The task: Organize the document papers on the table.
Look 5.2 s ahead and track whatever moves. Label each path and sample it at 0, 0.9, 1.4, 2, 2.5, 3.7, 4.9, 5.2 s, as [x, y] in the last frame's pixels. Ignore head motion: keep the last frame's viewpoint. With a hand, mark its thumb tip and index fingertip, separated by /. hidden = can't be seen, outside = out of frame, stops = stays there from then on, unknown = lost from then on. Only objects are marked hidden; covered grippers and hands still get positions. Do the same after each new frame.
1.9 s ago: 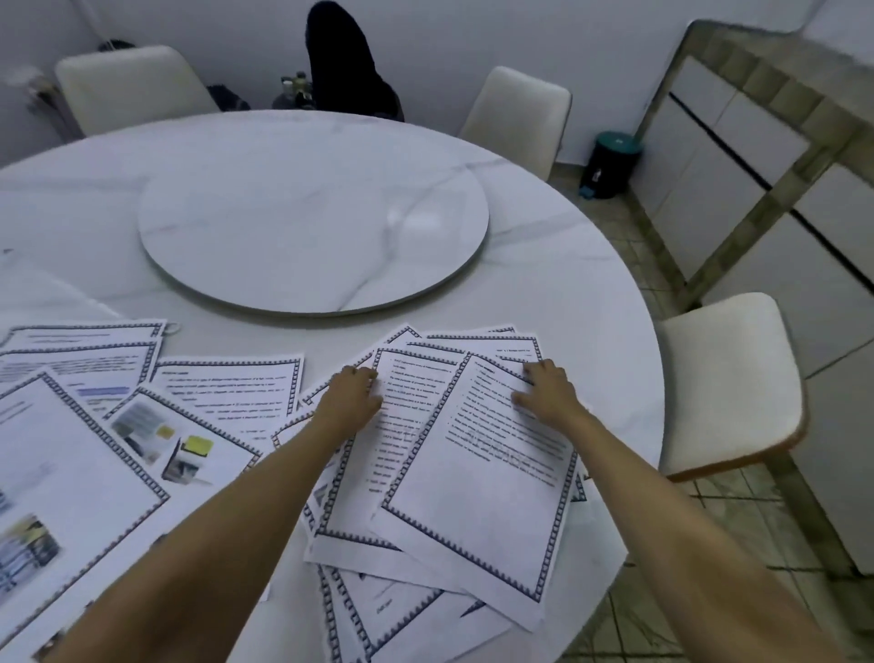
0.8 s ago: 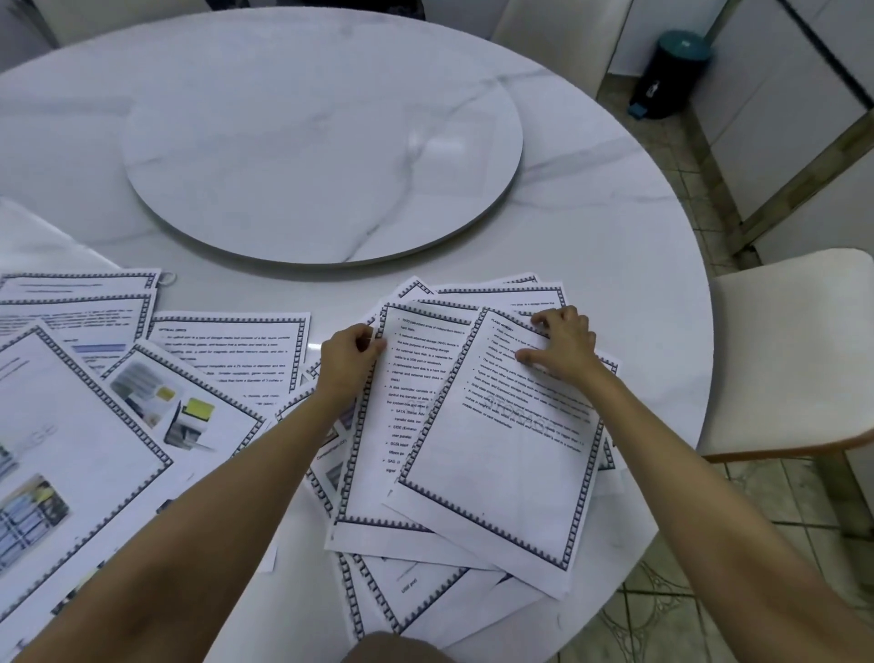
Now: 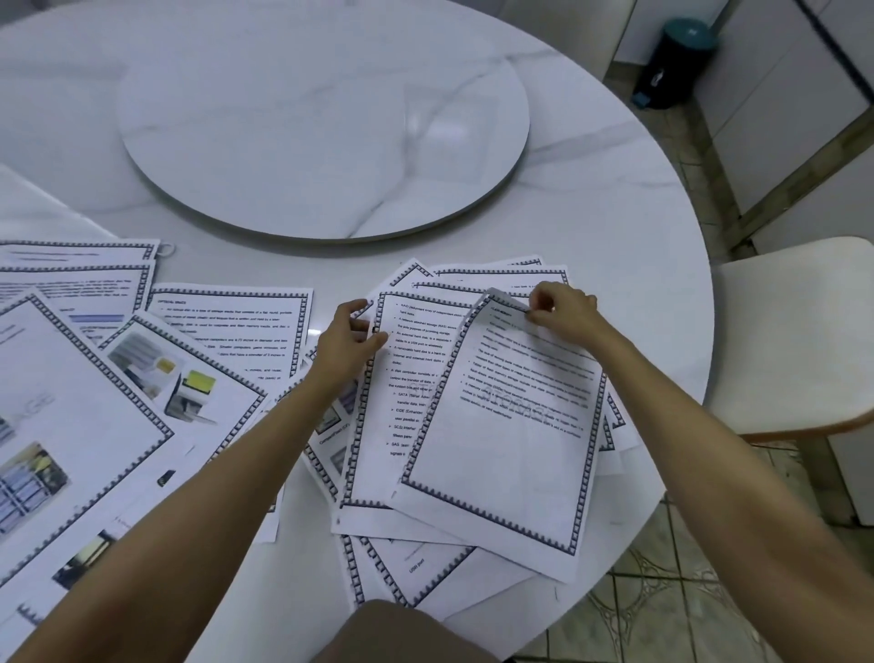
bordered sheet half filled with text: [505, 429] [420, 406] [387, 399] [269, 423] [280, 441] [284, 451] hidden hidden
bordered sheet with dense bulleted text: [402, 407] [402, 407] [402, 407] [402, 407] [402, 407] [443, 319] [320, 429] [319, 427]
bordered sheet with numbered list and STORAGE watermark: hidden [541, 440] [541, 440] [541, 440] [541, 440] [541, 440] [541, 440] [467, 412]
left hand: [388, 329]/[366, 298] [371, 340]/[371, 338] [318, 322]/[319, 305] [151, 371]/[169, 394] [204, 455]/[192, 406] [187, 444]/[204, 424] [219, 450]/[200, 419] [219, 451]/[195, 416]
right hand: [531, 316]/[533, 314] [481, 312]/[484, 288] [517, 382]/[527, 371] [482, 398]/[516, 381] [468, 397]/[521, 389] [539, 319]/[530, 324] [517, 411]/[581, 403] [540, 402]/[566, 387]

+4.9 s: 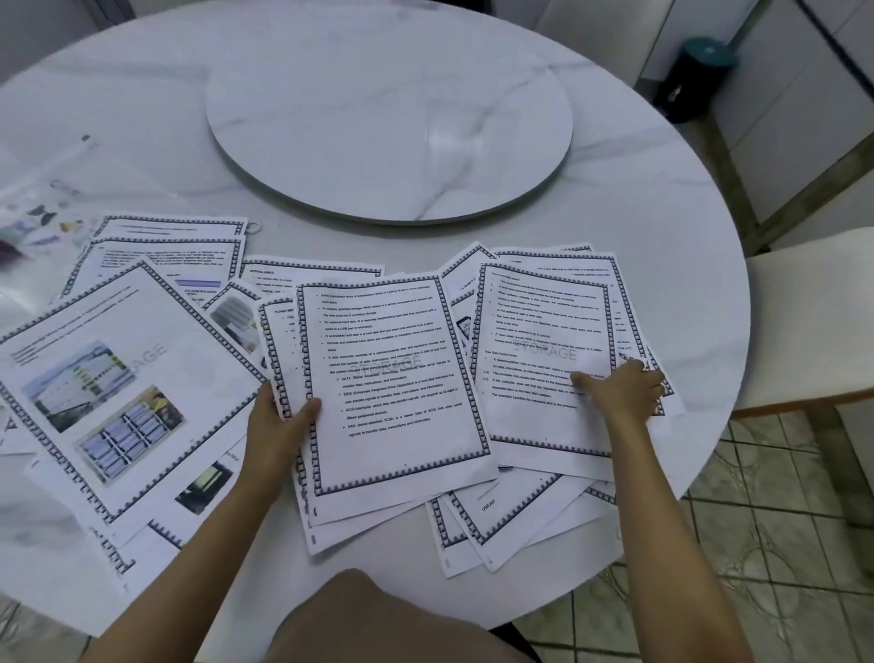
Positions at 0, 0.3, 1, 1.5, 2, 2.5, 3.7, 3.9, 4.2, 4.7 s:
bordered sheet with dense bulleted text: [392, 390] [392, 388] [387, 389] [386, 390] [335, 397] hidden hidden hidden hidden hidden
bordered sheet with numbered list and STORAGE watermark: [544, 362] [546, 360] [549, 279] [584, 228] [457, 337] [377, 393] [324, 395] stops
sheet with memory card pictures: hidden hidden [507, 486] [507, 486] [507, 486] [507, 486] [492, 400] [551, 344] [599, 319] [621, 321]
left hand: [315, 397]/[295, 371] [316, 397]/[293, 368] [304, 392]/[295, 369] [304, 394]/[296, 370] [305, 393]/[297, 373] [282, 369]/[300, 368] [245, 396]/[239, 378] [246, 396]/[241, 379] [259, 393]/[252, 378] [263, 395]/[254, 386]
right hand: [573, 377]/[632, 371] [596, 369]/[618, 356] [634, 278]/[621, 287] [670, 240]/[658, 243] [529, 309]/[522, 320] [439, 363]/[450, 379] [535, 340]/[533, 344] [617, 298]/[612, 308] [659, 277]/[655, 283] [683, 289]/[676, 285]

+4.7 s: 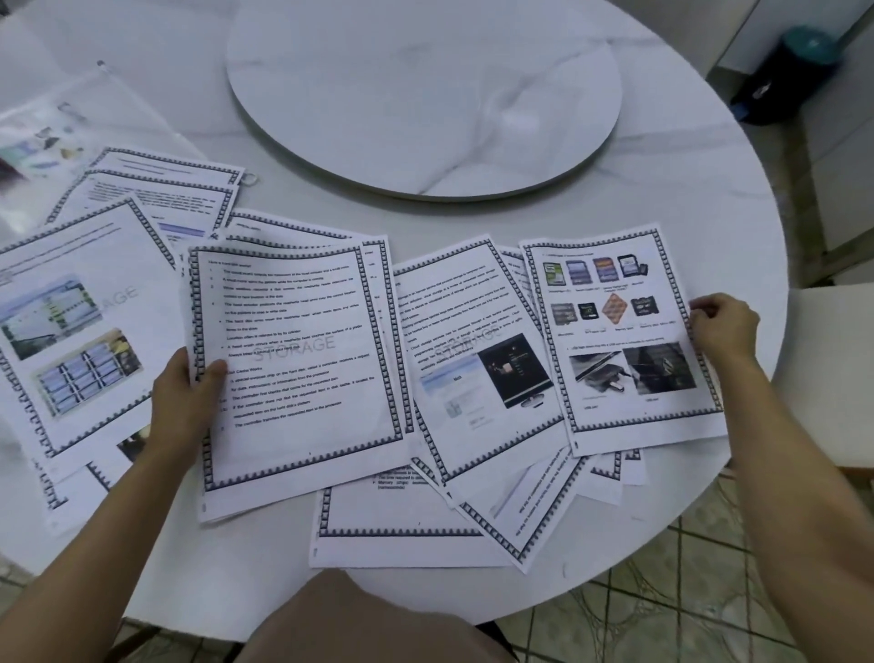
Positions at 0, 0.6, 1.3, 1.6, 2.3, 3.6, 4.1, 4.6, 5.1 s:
bordered sheet with numbered list and STORAGE watermark: [298, 369] [297, 368] [238, 368] [241, 372] [233, 360] [184, 358] [214, 383] [226, 394] [225, 399]
sheet with memory card pictures: [621, 339] [587, 346] stops
sheet with text, screenshot and monitor picture: [478, 362] [478, 362] [478, 362] [482, 361] [488, 371] [402, 248] stops
sheet with hard drive diagram: [519, 503] [519, 503] [519, 503] [519, 503] [519, 503] [519, 503] [519, 503] [519, 503] [466, 430]
left hand: [219, 356]/[215, 344] [213, 358]/[208, 343] [144, 358]/[142, 338] [152, 361]/[154, 342] [136, 352]/[137, 328] [90, 353]/[93, 335] [120, 372]/[125, 353] [138, 372]/[146, 357] [143, 371]/[152, 354]
right hand: [702, 314]/[697, 308] [504, 327]/[526, 308] [490, 343]/[555, 315] [492, 338]/[556, 312] [547, 320]/[551, 308] [496, 266]/[501, 257] [550, 425]/[566, 411] [539, 467]/[609, 485] [579, 468]/[587, 466]

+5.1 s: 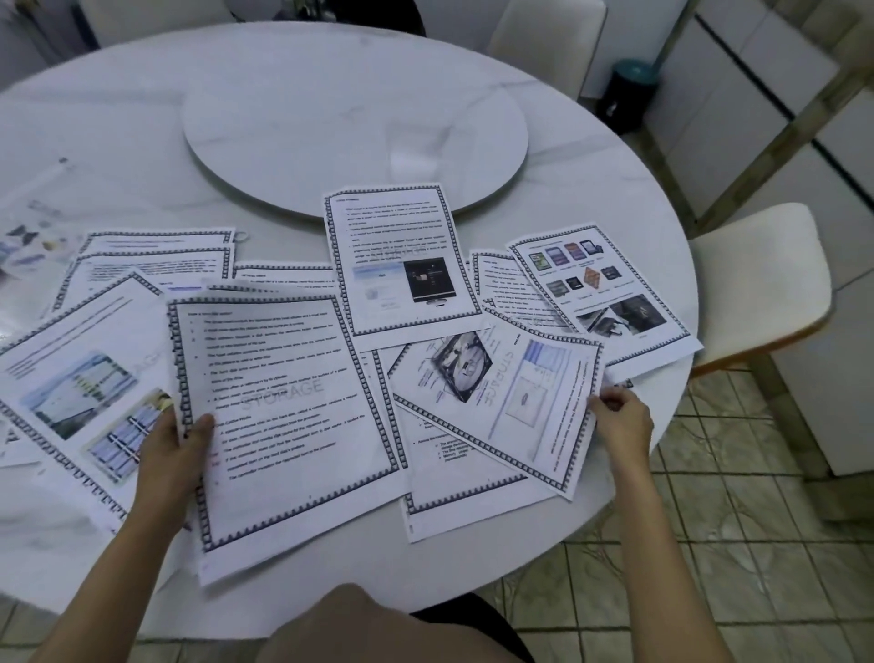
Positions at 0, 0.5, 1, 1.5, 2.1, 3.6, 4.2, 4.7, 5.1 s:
bordered sheet with numbered list and STORAGE watermark: [283, 424] [284, 421] [259, 420] [203, 408] [284, 394] [295, 433] hidden hidden hidden
sheet with hard drive diagram: [498, 392] [590, 368] [597, 325] [499, 316] [498, 330] [410, 307] [328, 398] [314, 418] [312, 436]
left hand: [207, 412]/[205, 399] [207, 404]/[208, 393] [182, 405]/[184, 390] [122, 398]/[132, 385] [208, 397]/[205, 379] [221, 429]/[218, 413] [209, 431]/[211, 416] [198, 421]/[208, 411] [226, 422]/[216, 399]
right hand: [594, 396]/[598, 395] [691, 304]/[683, 292] [657, 217]/[650, 208] [498, 218]/[486, 212] [535, 339]/[596, 325] [487, 300]/[479, 311] [399, 385]/[407, 398] [385, 392]/[394, 407] [394, 376]/[395, 360]

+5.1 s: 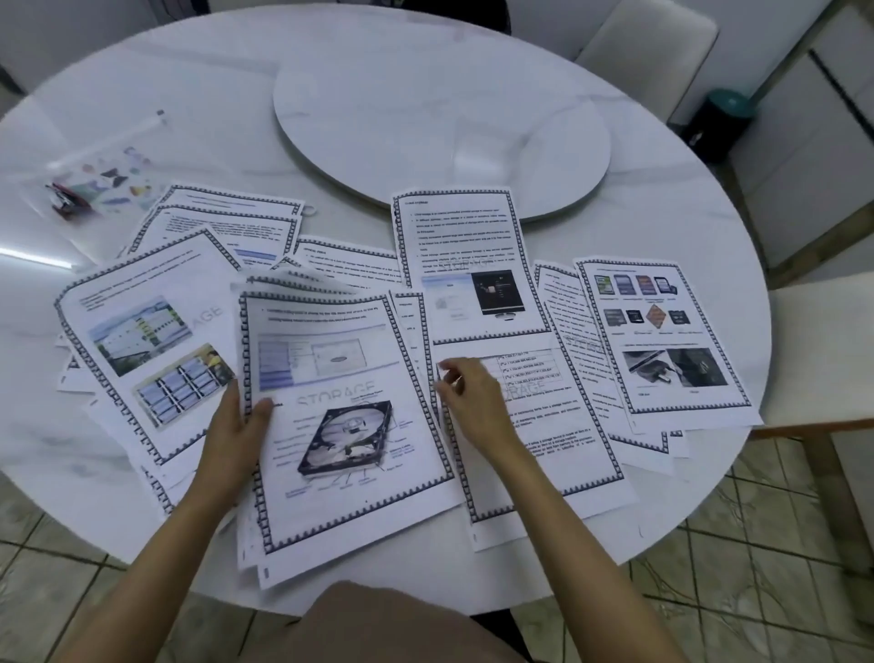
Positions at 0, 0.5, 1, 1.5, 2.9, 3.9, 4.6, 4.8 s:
sheet with memory card pictures: [661, 340] [661, 340] [661, 340] [681, 333] [560, 244] [485, 263] stops
sheet with hard drive diagram: [344, 421] [348, 379] [357, 403] [365, 411] [371, 416] stops
sheet with table and bullet points: [533, 421] [533, 421] [533, 421] [533, 421] [533, 421] [533, 421] [579, 415] [661, 393]
left hand: [268, 392]/[262, 367] [286, 339]/[288, 320] [298, 371]/[300, 359] [310, 385]/[302, 377] stops
right hand: [436, 377]/[439, 361] [674, 364]/[682, 362] [690, 364]/[749, 369] [696, 348]/[709, 356] [624, 272]/[619, 267] [554, 357]/[586, 340] [618, 361]/[619, 374] [707, 345]/[704, 354]

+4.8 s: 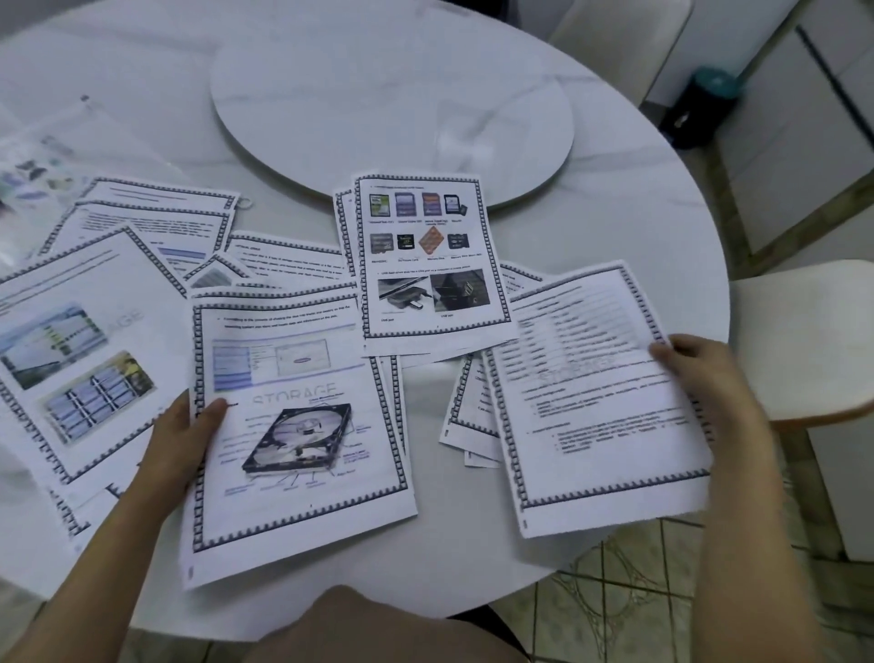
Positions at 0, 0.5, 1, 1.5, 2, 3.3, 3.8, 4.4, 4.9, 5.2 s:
sheet with table and bullet points: [594, 396] [582, 240] [432, 269] [429, 271] [429, 271] [429, 271] [429, 271] [430, 271] [468, 255] [509, 225]
text sheet with two-column list: [474, 403] [474, 403] [474, 403] [474, 403] [551, 362] [324, 414] stops
right hand: [647, 344]/[643, 354] [650, 228]/[644, 236] [491, 253]/[490, 253] [574, 351]/[634, 348] [615, 326]/[620, 329] [375, 343]/[375, 334] [483, 322]/[521, 315] [481, 328]/[511, 313] [546, 290]/[542, 304] [589, 277]/[585, 292]

